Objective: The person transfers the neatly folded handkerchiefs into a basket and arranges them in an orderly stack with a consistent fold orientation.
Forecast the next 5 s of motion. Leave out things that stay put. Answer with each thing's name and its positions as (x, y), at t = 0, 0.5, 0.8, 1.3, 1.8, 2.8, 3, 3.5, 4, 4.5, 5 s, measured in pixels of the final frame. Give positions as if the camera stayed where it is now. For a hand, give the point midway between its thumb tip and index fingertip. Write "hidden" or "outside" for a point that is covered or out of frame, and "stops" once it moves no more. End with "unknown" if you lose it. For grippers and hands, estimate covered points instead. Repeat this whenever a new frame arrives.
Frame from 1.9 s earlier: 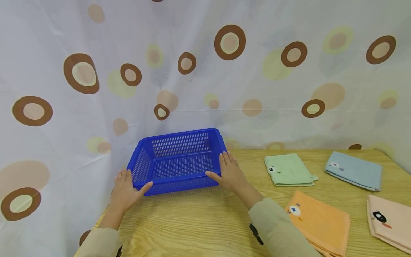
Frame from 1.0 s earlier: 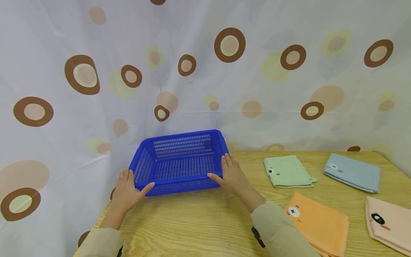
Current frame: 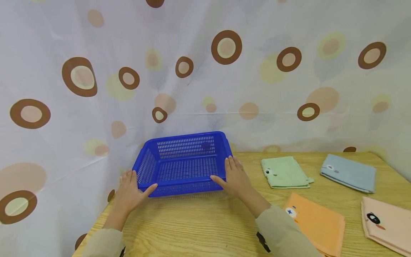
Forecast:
blue plastic basket: (184, 165) (187, 165) (188, 165) (190, 165) (192, 165) (196, 166) (197, 166) (199, 166) (201, 167) stops

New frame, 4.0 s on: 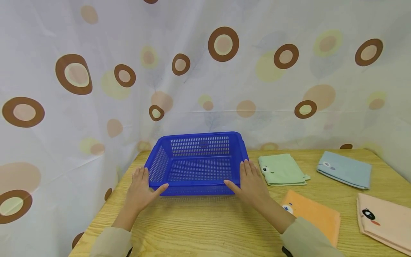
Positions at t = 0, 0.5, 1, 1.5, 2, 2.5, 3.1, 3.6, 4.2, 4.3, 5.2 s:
blue plastic basket: (198, 165) (200, 166) (200, 166) (200, 166) (202, 166) hidden hidden hidden (206, 168) stops

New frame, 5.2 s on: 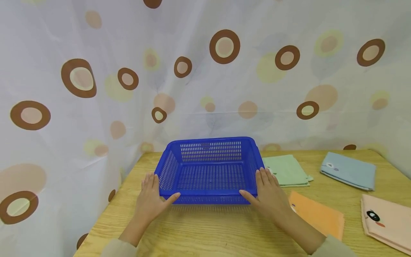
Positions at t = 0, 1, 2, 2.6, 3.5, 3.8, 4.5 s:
blue plastic basket: (211, 171) hidden (213, 174) (214, 175) (216, 177) (216, 178) (218, 179)

